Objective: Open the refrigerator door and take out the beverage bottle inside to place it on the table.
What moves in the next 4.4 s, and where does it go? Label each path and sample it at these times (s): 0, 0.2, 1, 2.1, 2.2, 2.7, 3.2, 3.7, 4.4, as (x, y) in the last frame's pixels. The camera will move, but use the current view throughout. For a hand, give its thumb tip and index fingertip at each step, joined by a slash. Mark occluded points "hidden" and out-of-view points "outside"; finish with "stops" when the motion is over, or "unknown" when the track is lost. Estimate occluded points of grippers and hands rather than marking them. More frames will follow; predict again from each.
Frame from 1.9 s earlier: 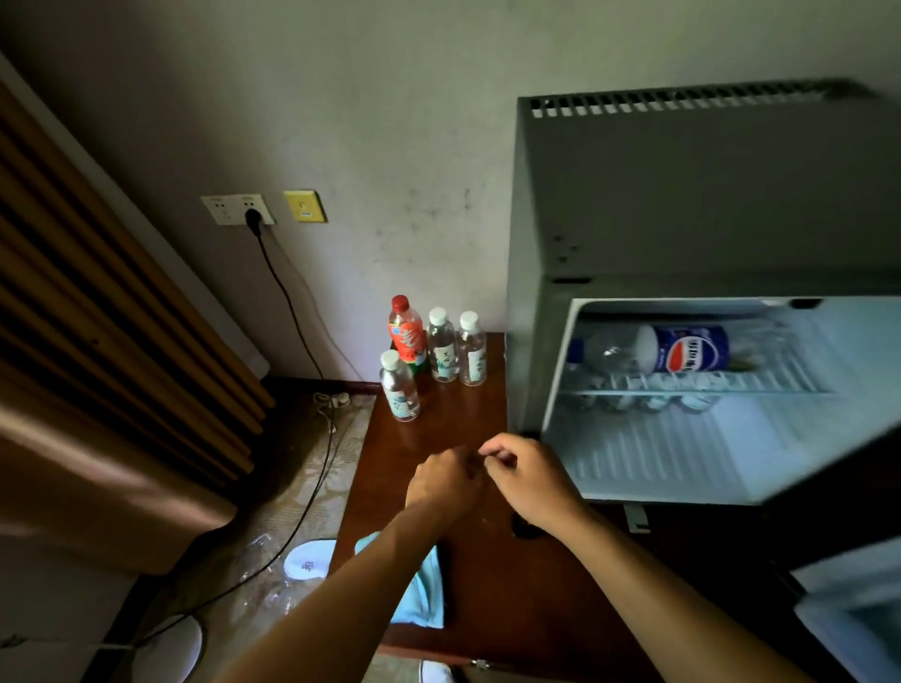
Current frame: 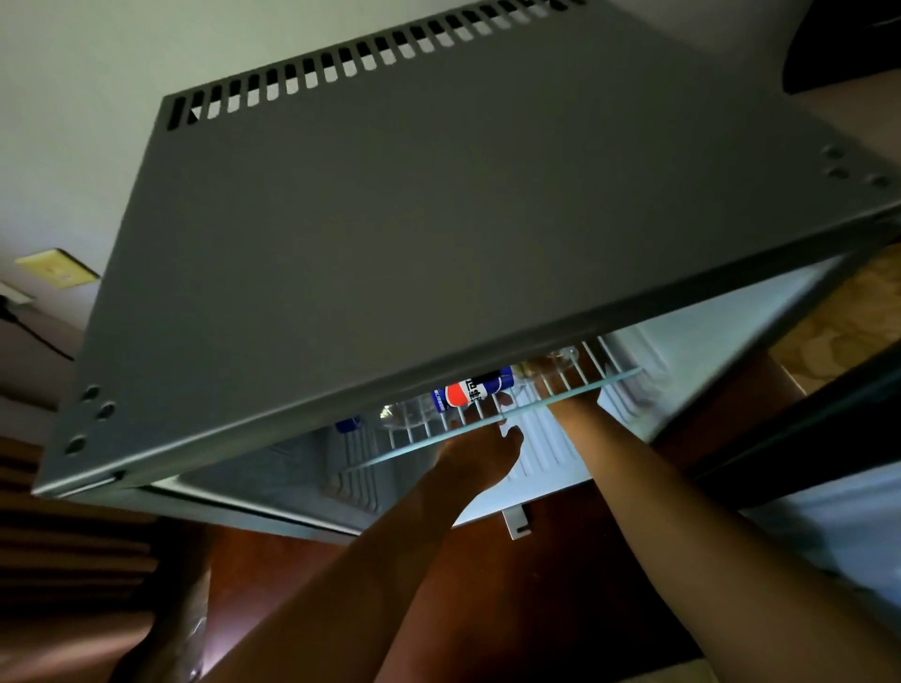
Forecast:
clear water bottle with white cap: hidden hidden (538, 518) (244, 611) (247, 595) (255, 523) (254, 456) (258, 454) (265, 462)
left hand: (514, 422)/(502, 405) (512, 428)/(502, 412) (521, 538)/(508, 497) (269, 625)/(256, 608) (273, 613)/(258, 603) (263, 552)/(272, 549) (264, 489)/(267, 487) (257, 498)/(269, 492) (335, 590)/(361, 583)

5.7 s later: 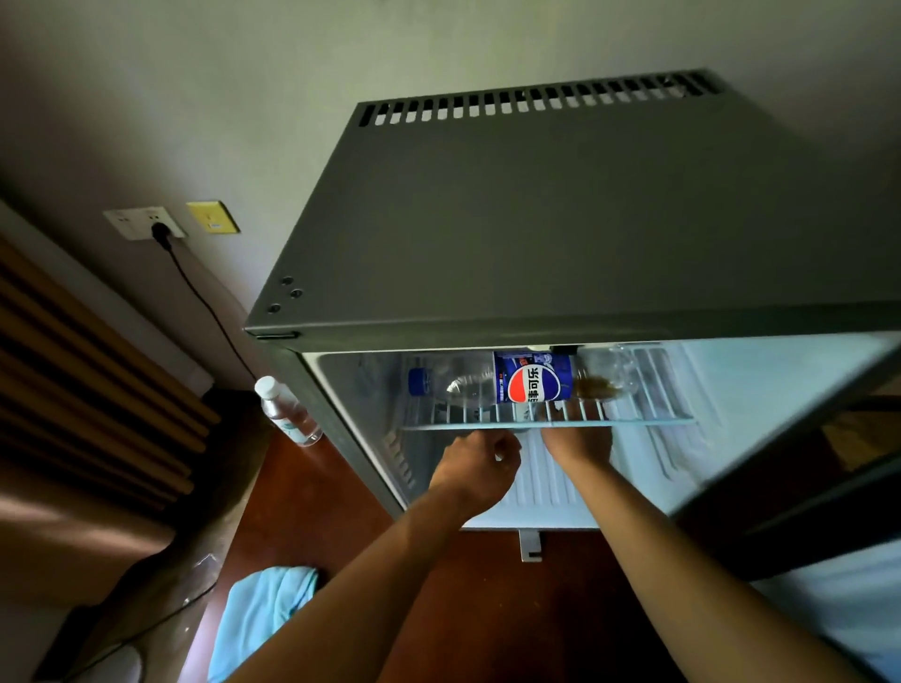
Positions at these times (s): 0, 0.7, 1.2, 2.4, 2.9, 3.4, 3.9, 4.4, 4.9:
clear water bottle with white cap: hidden (556, 455) (472, 514) (326, 464) (350, 413) (362, 405) (368, 412) stops
left hand: (513, 446)/(518, 447) (513, 489)/(517, 482) (456, 538)/(458, 514) (326, 491)/(334, 495) unknown
right hand: (552, 398)/(557, 399) (538, 443)/(560, 432) (462, 491)/(485, 490) (310, 449)/(329, 445) (340, 399)/(356, 388) (346, 403)/(371, 367) (331, 465)/(344, 440) (411, 537)/(406, 542) (489, 473)/(487, 460)

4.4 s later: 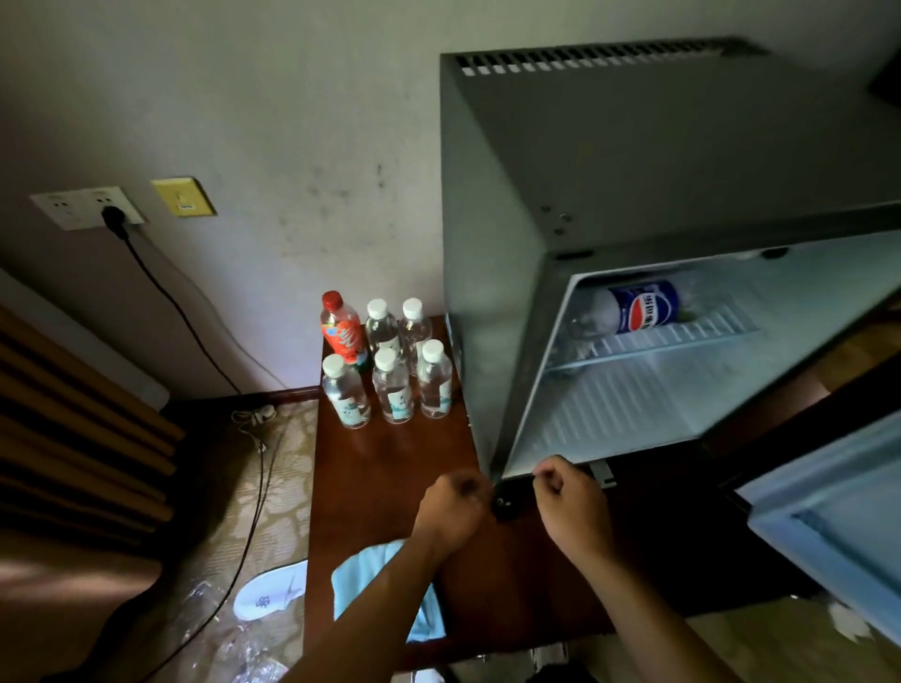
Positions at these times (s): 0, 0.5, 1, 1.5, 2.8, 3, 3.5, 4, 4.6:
clear water bottle with white cap: hidden hidden hidden hidden (589, 442) (572, 467) (464, 488) (365, 471) (345, 433)
left hand: (488, 489)/(497, 494) (564, 450)/(575, 451) (577, 408)/(586, 402) (573, 396)/(577, 392) (570, 475)/(573, 465) (566, 503)/(567, 498) (464, 516)/(451, 511) (372, 491)/(359, 500) (349, 449)/(338, 460)
right hand: (537, 474)/(533, 479) (593, 405)/(587, 394) (610, 352)/(610, 346) (634, 305)/(625, 324) (586, 427)/(600, 422) (568, 454)/(585, 450) (450, 485)/(461, 473) (341, 475)/(349, 461) (320, 431)/(323, 418)

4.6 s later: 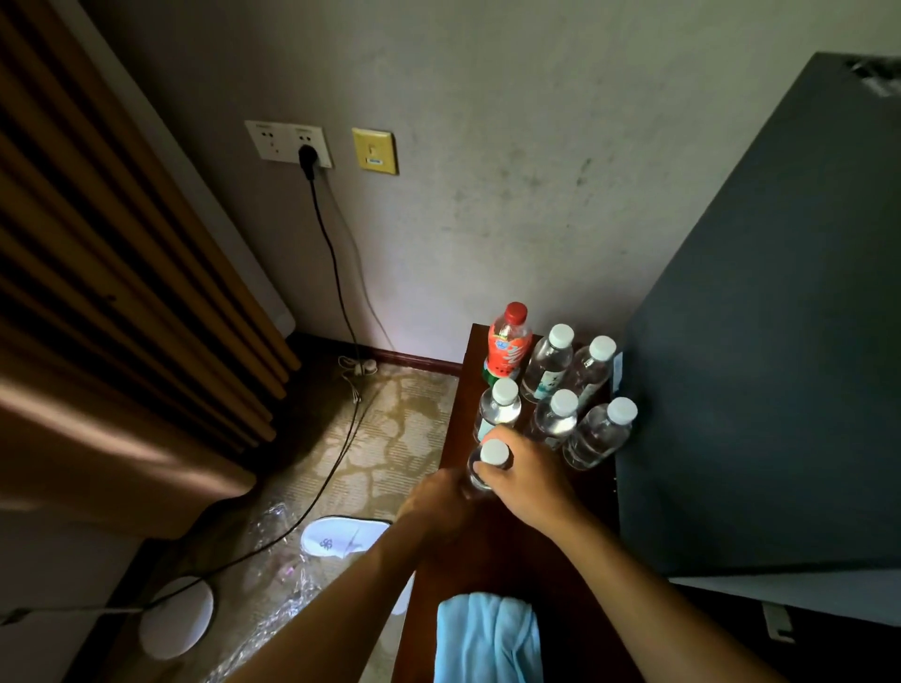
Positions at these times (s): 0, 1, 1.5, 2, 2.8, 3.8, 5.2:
clear water bottle with white cap: hidden hidden hidden hidden hidden (791, 590) (551, 542)
left hand: (490, 487)/(474, 494) (560, 573)/(556, 587) (733, 622)/(742, 643) (807, 579)/(813, 586) (784, 522)/(771, 531) (818, 650)/(770, 577) (551, 574)/(538, 573)
right hand: (475, 466)/(484, 454) (591, 552)/(582, 538) (763, 607)/(756, 599) (806, 523)/(810, 477) (772, 490)/(854, 533) (823, 601)/(845, 585) (543, 554)/(558, 538)

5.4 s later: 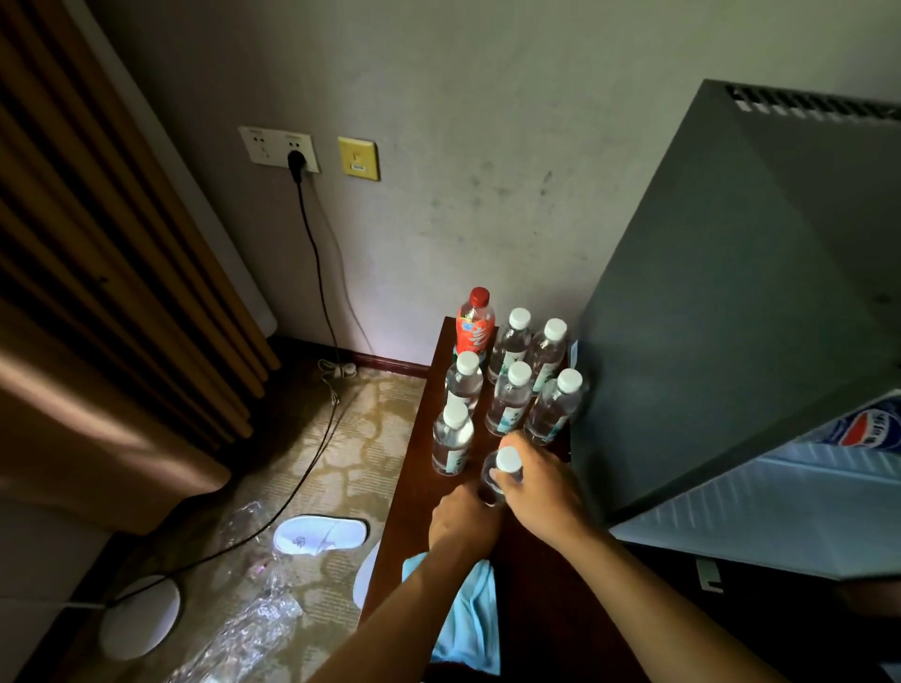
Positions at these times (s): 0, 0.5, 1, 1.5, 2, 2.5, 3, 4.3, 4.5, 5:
clear water bottle with white cap: (501, 473) (500, 449) stops
clear water bottle with white cap: hidden hidden hidden hidden hidden hidden hidden (623, 559) (588, 545) (555, 502)
left hand: (506, 492)/(492, 497) (504, 470)/(486, 466) (512, 480)/(494, 477) (586, 547)/(580, 538) (684, 549)/(676, 545) (698, 511)/(686, 498) (684, 508)/(676, 495) (608, 587)/(584, 543) (574, 570)/(544, 513) (552, 522)/(522, 493)
right hand: (490, 472)/(499, 452) (498, 445)/(499, 424) (518, 476)/(522, 439) (600, 522)/(588, 518) (693, 514)/(683, 508) (693, 434)/(689, 425) (663, 443)/(687, 459) (620, 568)/(632, 550) (581, 549)/(595, 535) (546, 496)/(556, 489)

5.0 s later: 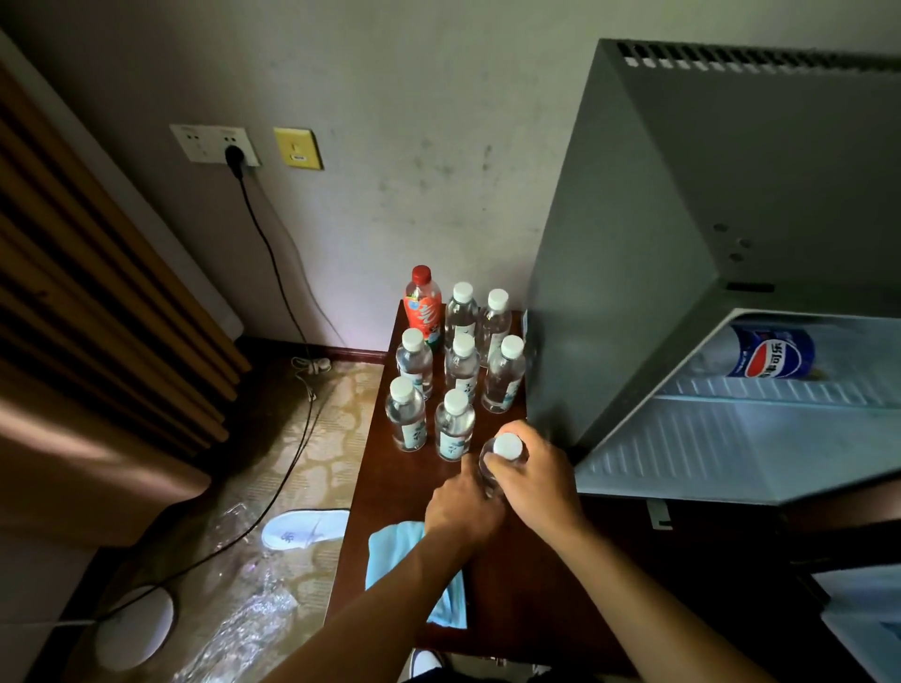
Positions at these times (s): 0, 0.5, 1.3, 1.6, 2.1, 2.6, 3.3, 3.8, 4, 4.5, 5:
clear water bottle with white cap: (500, 460) (489, 432) (497, 418) (500, 420) (507, 422) stops
Pepsi bottle with blue label: (764, 353) (764, 353) (764, 353) (764, 353) (764, 353) (764, 353) (756, 349) (790, 404) (780, 440) (613, 504) (458, 501)
left hand: (502, 480)/(475, 457) (488, 455)/(481, 460) (496, 454)/(487, 447) (494, 453)/(490, 462) (520, 494)/(518, 515) (713, 498)/(714, 510) (725, 384)/(720, 313) (774, 457)/(745, 372) (782, 507)/(713, 409) (614, 549)/(559, 476) (431, 535)/(427, 471)
right hand: (488, 456)/(498, 448) (479, 425)/(484, 418) (491, 415)/(504, 382) (498, 426)/(511, 394) (543, 464)/(547, 474) (724, 468)/(728, 475) (801, 460)/(797, 447) (789, 443)/(814, 402) (765, 447)/(814, 395) (644, 488)/(643, 456) (500, 521)/(505, 483)

